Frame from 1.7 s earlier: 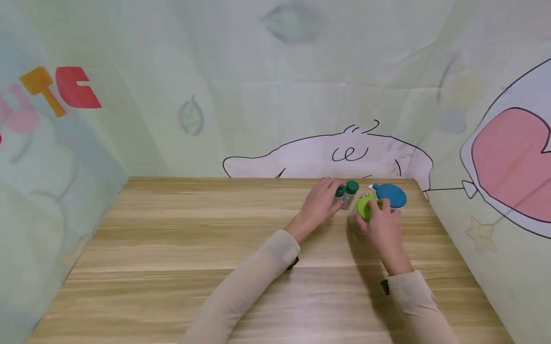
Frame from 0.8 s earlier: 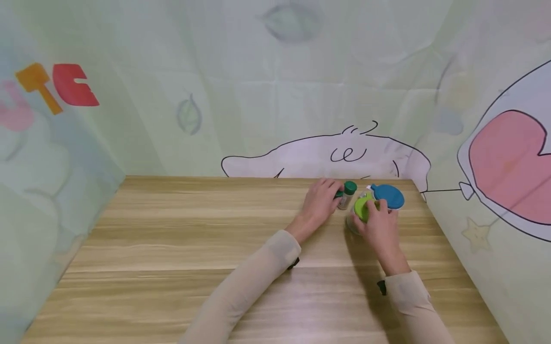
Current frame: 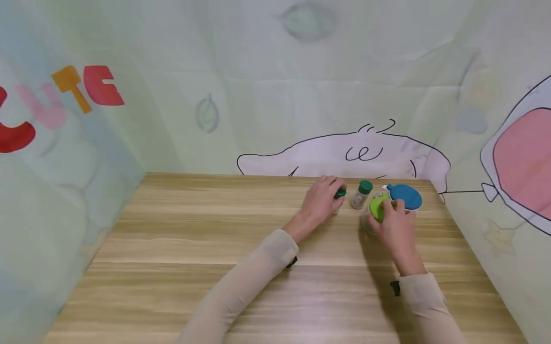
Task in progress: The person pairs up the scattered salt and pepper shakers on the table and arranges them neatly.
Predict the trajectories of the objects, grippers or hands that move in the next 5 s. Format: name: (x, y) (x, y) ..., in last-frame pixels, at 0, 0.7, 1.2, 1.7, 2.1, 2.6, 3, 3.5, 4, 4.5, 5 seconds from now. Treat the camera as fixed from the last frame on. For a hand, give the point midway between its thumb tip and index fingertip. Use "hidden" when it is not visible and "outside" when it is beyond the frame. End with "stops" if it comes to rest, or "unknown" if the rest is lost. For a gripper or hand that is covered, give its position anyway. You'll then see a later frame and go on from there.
small shaker with dark green cap: (338, 198) (316, 196) (295, 197) (273, 199) (253, 197) (241, 197) stops
left hand: (333, 192) (311, 192) (291, 191) (267, 193) (248, 190) (235, 189) stops

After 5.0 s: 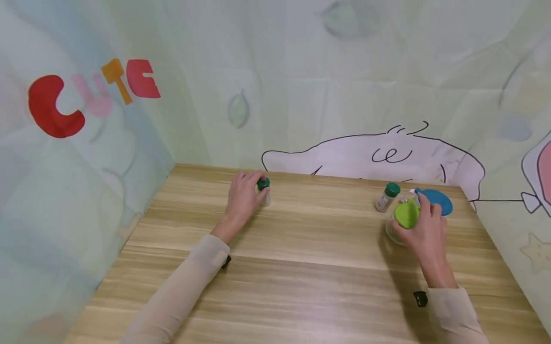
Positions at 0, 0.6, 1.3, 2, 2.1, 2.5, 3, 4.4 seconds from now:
clear seasoning jar with lime green lid: (405, 218) (389, 216) (365, 211) (333, 205) (328, 204) (312, 201) (301, 195) (294, 194)
right hand: (393, 206) (378, 205) (352, 201) (320, 195) (314, 194) (299, 190) (288, 184) (280, 185)

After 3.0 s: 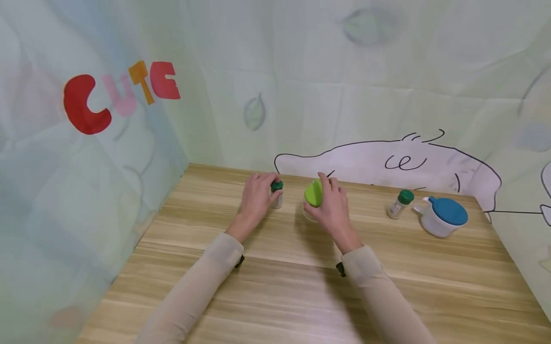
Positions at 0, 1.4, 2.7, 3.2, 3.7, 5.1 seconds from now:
right hand: (301, 187) (293, 188) (295, 196) stops

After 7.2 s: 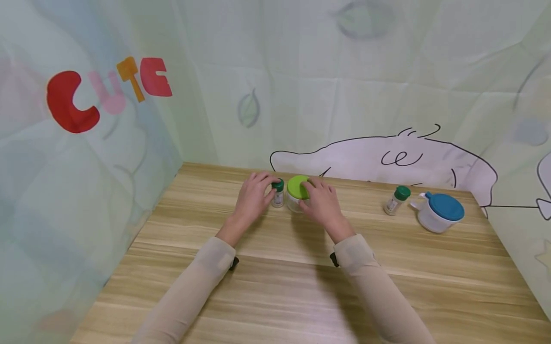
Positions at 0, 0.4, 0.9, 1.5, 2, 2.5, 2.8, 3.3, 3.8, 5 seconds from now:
left hand: (268, 186) (268, 185) (268, 185) (268, 185) (268, 185) (268, 185) (268, 187) (270, 188) (277, 185) (329, 194)
right hand: (289, 192) (289, 192) (288, 192) (294, 189) (290, 190) (289, 192) (289, 191) (296, 185) (308, 185) (363, 186)

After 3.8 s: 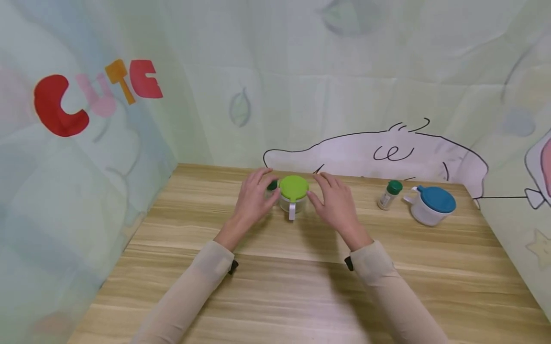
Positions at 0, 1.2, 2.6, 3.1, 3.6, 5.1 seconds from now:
left hand: (270, 184) (321, 191) (366, 194) (378, 189) stops
right hand: (300, 183) (355, 181) (411, 190) (415, 191) (417, 196) (415, 197)

